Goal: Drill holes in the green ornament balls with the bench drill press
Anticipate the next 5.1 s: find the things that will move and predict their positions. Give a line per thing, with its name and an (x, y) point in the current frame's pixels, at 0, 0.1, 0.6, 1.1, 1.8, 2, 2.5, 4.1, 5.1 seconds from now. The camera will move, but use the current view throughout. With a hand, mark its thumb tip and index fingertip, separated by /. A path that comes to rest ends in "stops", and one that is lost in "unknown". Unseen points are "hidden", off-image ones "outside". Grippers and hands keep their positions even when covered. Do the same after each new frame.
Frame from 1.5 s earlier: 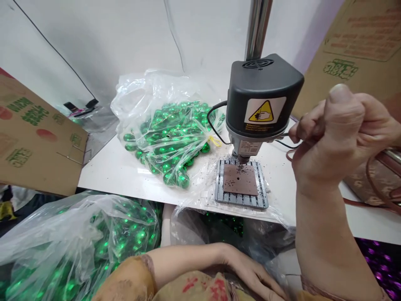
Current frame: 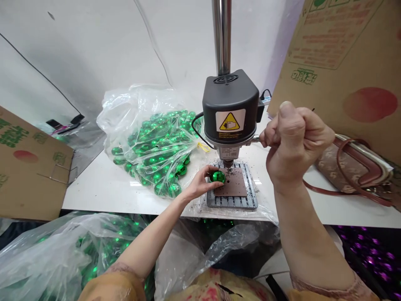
drill press feed lever: (259, 140) (259, 139) (260, 138) (260, 139) (260, 143) (260, 145) (259, 140) hidden (268, 148)
green ornament ball: (218, 178) (220, 177) (222, 176) (229, 178) (230, 177) (230, 177) (225, 178) hidden hidden
left hand: (223, 184)/(219, 170) (226, 183)/(223, 171) (229, 180)/(224, 169) (234, 184)/(226, 171) (236, 185)/(227, 171) (235, 185)/(227, 171) (235, 187)/(223, 170) unknown
right hand: (285, 106)/(279, 142) (285, 106)/(280, 142) (286, 108)/(283, 143) (286, 108)/(283, 142) (275, 150)/(286, 174) (269, 162)/(283, 181) (285, 110)/(283, 147) (282, 106)/(290, 140) (291, 113)/(277, 147)

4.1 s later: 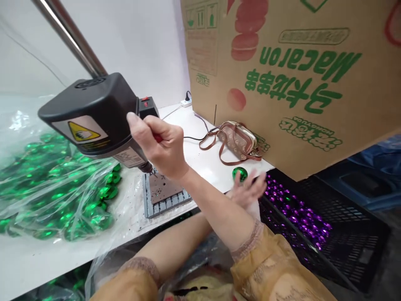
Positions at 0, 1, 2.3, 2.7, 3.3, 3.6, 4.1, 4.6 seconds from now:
drill press feed lever: hidden (139, 155) (144, 159) (144, 160) (144, 157) (135, 157) (130, 155) (131, 153)
green ornament ball: hidden hidden hidden hidden hidden hidden (96, 194) (131, 192)
right hand: (124, 116)/(156, 144) (132, 122)/(152, 151) (134, 122)/(159, 146) (132, 122)/(160, 145) (131, 124)/(162, 141) (133, 127)/(154, 152) stops

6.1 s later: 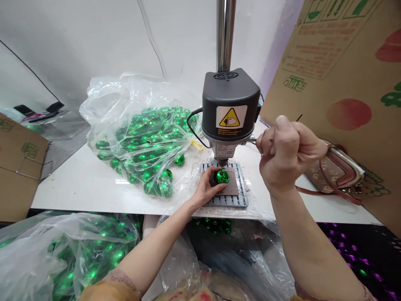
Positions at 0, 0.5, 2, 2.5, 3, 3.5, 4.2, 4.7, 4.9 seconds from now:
green ornament ball: (222, 177) (222, 177) (220, 264) hidden hidden hidden hidden hidden hidden
green ornament ball: (179, 160) (179, 160) (179, 160) (196, 163) (218, 174) (224, 176) stops
left hand: (227, 184)/(221, 170) (227, 185)/(221, 171) (214, 201)/(211, 193) (199, 164)/(197, 156) (222, 181)/(219, 167) (229, 184)/(222, 170) stops
right hand: (280, 119)/(281, 154) (274, 145)/(279, 172) (282, 114)/(273, 147) (283, 114)/(276, 147) (285, 114)/(280, 146) (284, 115)/(279, 147) (275, 147)/(282, 172) (267, 159)/(278, 180) (266, 159)/(277, 180)

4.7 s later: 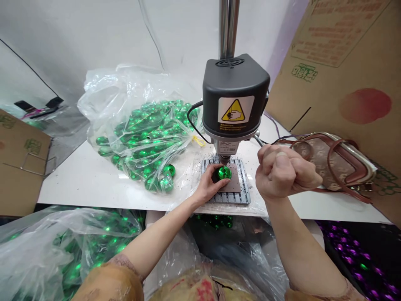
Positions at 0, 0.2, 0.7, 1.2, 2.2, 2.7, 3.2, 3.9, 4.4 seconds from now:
drill press feed lever: (260, 142) (260, 142) (260, 134) (259, 135) (261, 134) (261, 135) (260, 139) (259, 142) (261, 134)
green ornament ball: (224, 173) (224, 175) (222, 192) (202, 247) hidden hidden hidden hidden hidden
green ornament ball: hidden hidden hidden hidden (218, 174) (224, 173) (224, 174) (224, 173) (222, 215)
left hand: (229, 180)/(223, 167) (229, 180)/(223, 167) (227, 193)/(218, 180) unknown
right hand: (274, 157)/(285, 179) (272, 158)/(283, 179) (292, 100)/(282, 140) (293, 100)/(288, 140) (298, 99)/(285, 139) (295, 101)/(285, 140) (282, 144)/(289, 171) (275, 154)/(283, 177) (292, 92)/(286, 134)

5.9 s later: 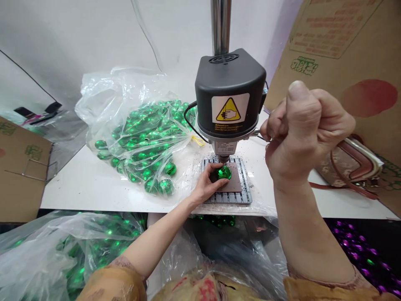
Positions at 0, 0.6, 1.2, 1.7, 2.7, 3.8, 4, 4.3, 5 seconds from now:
drill press feed lever: (258, 131) (258, 138) (258, 140) (257, 133) (259, 133) (260, 135) (260, 138) (260, 140) (260, 141)
green ornament ball: (224, 173) (223, 173) (223, 174) (218, 194) hidden hidden hidden hidden hidden
green ornament ball: (170, 169) (170, 169) (170, 169) (170, 169) (212, 169) (225, 173) stops
left hand: (229, 179)/(222, 167) (229, 180)/(221, 167) (229, 180)/(221, 167) (231, 197)/(220, 184) (215, 169)/(212, 159) (230, 179)/(222, 166) stops
right hand: (293, 89)/(291, 134) (281, 140)/(289, 170) (272, 159)/(283, 178) (293, 83)/(287, 130) (297, 88)/(289, 134) (289, 128)/(290, 164) (286, 138)/(287, 169) (279, 152)/(286, 174) (277, 150)/(283, 175)

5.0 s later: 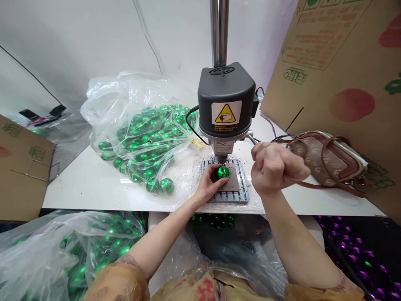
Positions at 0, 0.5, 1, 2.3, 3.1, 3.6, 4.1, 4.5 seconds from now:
drill press feed lever: (253, 140) (251, 134) (251, 134) (255, 133) (255, 131) (251, 137) (251, 140) (252, 142)
green ornament ball: (222, 173) (224, 243) hidden hidden hidden hidden hidden hidden
green ornament ball: (167, 186) (167, 186) (162, 183) (214, 169) (223, 172) stops
left hand: (228, 178)/(221, 166) (211, 199)/(208, 192) (173, 185)/(171, 184) (217, 172)/(211, 161) (228, 179)/(222, 165) stops
right hand: (267, 147)/(274, 170) (277, 96)/(272, 132) (278, 97)/(272, 133) (278, 103)/(275, 138) (277, 99)/(277, 137) (273, 136)/(279, 162) (267, 151)/(275, 170) (262, 157)/(272, 177)

